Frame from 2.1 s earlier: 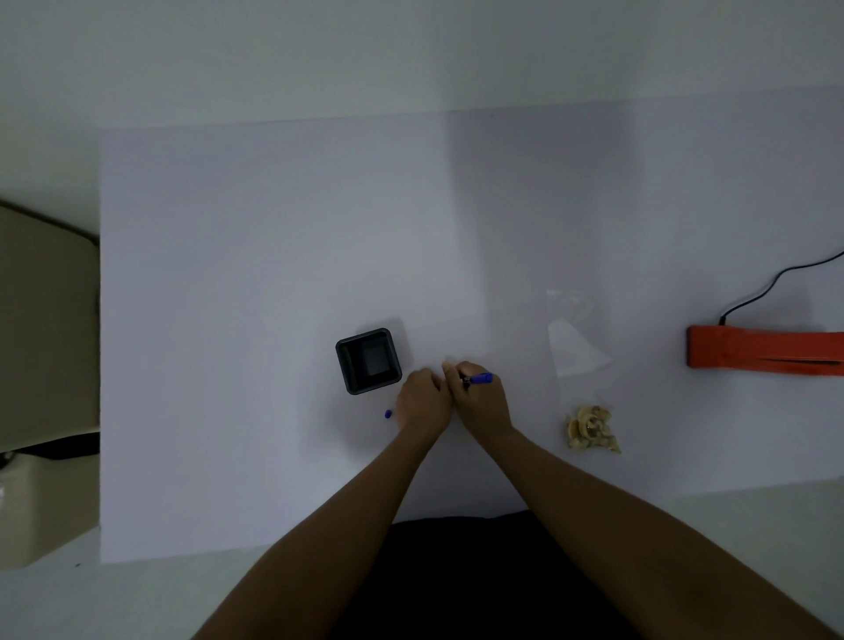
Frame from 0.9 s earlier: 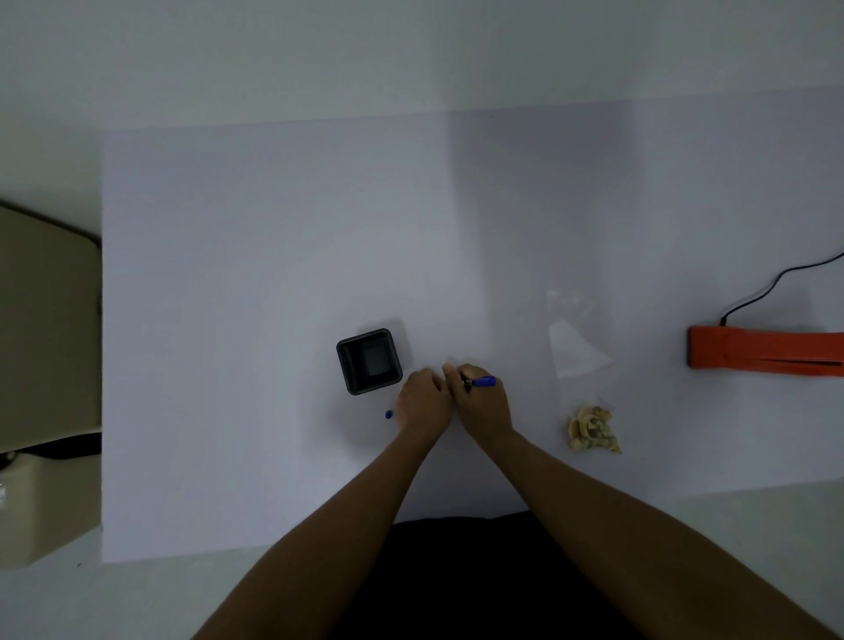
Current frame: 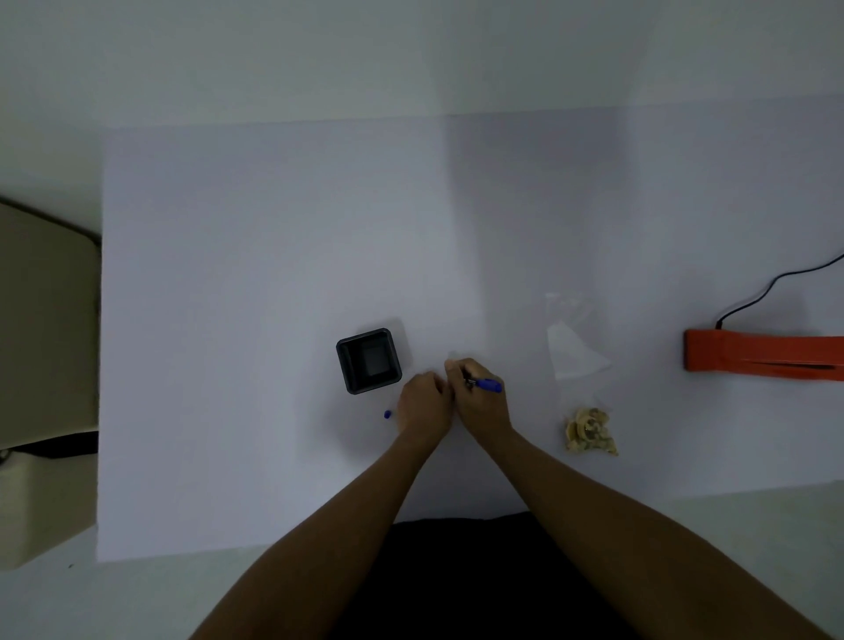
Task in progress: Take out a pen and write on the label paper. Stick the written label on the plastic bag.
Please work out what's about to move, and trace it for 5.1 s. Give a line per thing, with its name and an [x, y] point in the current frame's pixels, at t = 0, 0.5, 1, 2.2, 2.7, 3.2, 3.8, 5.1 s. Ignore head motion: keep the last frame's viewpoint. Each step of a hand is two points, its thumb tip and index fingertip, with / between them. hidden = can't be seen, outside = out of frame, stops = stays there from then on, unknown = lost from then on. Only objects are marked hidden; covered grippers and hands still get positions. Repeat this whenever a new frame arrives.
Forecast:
blue marker pen: [480, 383] [477, 388] [470, 406] [462, 384] [416, 362] [357, 366] [340, 261] [339, 231]
small blue pen cap: [388, 414] [391, 411] [394, 407] [406, 405] [355, 372] [337, 302] [322, 243] [318, 225]
black mesh pen holder: [369, 360] [369, 360] [369, 360] [369, 360] [369, 360] [367, 361] [350, 267] [353, 230]
left hand: [441, 381]/[444, 401] [408, 413]/[398, 391] [380, 406]/[393, 413] [394, 387]/[410, 431] [341, 353]/[344, 401] [330, 345]/[317, 364] [326, 265]/[322, 275] [476, 404]/[471, 398]
right hand: [450, 365]/[452, 385] [455, 370]/[461, 399] [452, 386]/[425, 397] [437, 360]/[426, 395] [398, 339]/[394, 375] [396, 359]/[397, 359] [378, 274]/[377, 284] [499, 403]/[490, 390]

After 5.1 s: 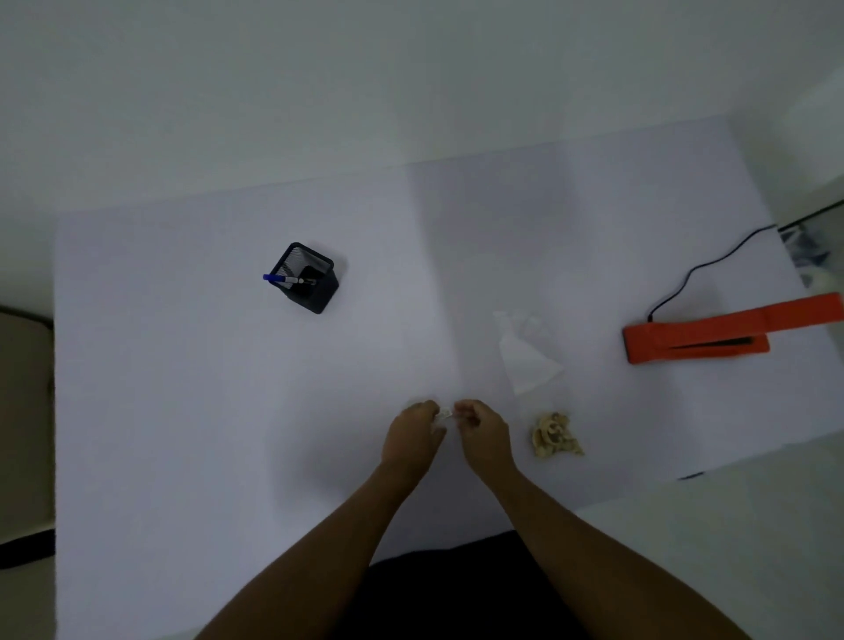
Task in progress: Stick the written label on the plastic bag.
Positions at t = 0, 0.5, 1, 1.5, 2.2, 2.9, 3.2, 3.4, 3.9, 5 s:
small white label sticker: [446, 416] [443, 416] [434, 421] [442, 431] [456, 449] [546, 418] [561, 388] [559, 389] [547, 395] [539, 400]
white label backing paper: [443, 418] [439, 420] [428, 428] hidden hidden [428, 439] stops
left hand: [442, 425]/[438, 421] [434, 429]/[436, 417] [434, 447]/[437, 414] [421, 461]/[424, 430] [457, 453]/[457, 447] [527, 412]/[536, 420] [536, 393]/[546, 394] [540, 395]/[548, 397] [530, 403]/[532, 402] [525, 404]/[526, 402]
right hand: [466, 422]/[456, 410] [450, 416]/[452, 410] [441, 421]/[441, 417] [434, 434]/[435, 431] [459, 446]/[460, 435] [546, 415]/[543, 397] [571, 390]/[566, 392] [569, 392]/[565, 393] [558, 398]/[558, 398] [545, 397]/[553, 403]

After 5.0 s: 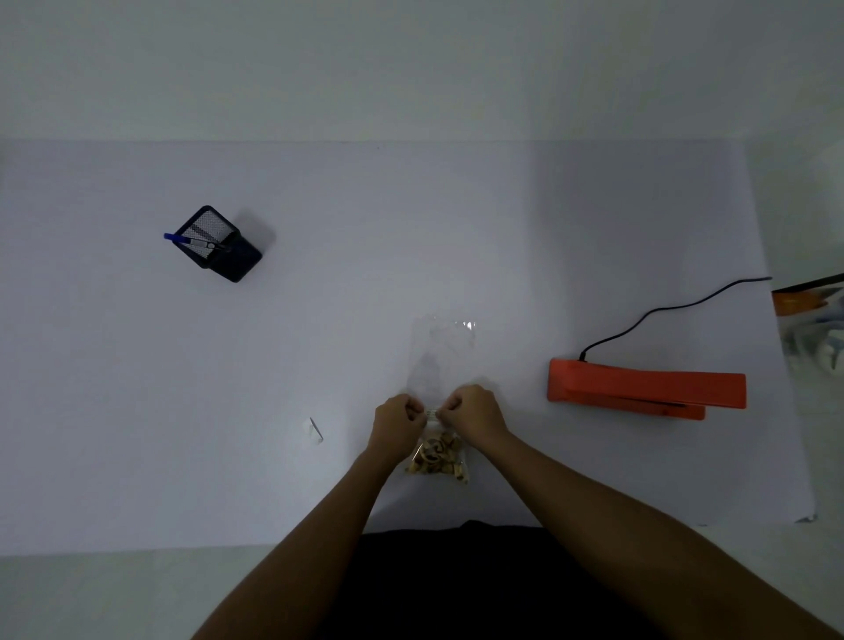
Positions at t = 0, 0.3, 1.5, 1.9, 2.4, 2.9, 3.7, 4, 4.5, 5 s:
small white label sticker: [431, 416] [432, 416] [434, 416] [443, 418] [437, 418] [413, 362] [399, 264] stops
clear plastic bag of snacks: [438, 430] [438, 430] [438, 430] [438, 430] [438, 430] [419, 372] [402, 273] stops
orange heat sealer: [633, 389] [633, 389] [633, 389] [633, 389] [633, 389] [633, 389] [633, 389] [633, 389] [633, 389] [632, 331]
left hand: [419, 417]/[421, 414] [422, 416]/[421, 415] [416, 415]/[416, 418] [440, 410]/[416, 414] [399, 418]/[395, 425] [384, 399]/[392, 399] [394, 333]/[386, 315] [462, 387]/[449, 368] [579, 391]/[557, 404] [596, 314]/[579, 331]
right hand: [441, 414]/[448, 422] [439, 415]/[447, 421] [441, 409]/[464, 411] [450, 409]/[465, 414] [464, 417]/[478, 434] [453, 397]/[452, 392] [445, 336]/[446, 316] [494, 414]/[492, 403] [645, 456]/[665, 445] [671, 372]/[675, 349]

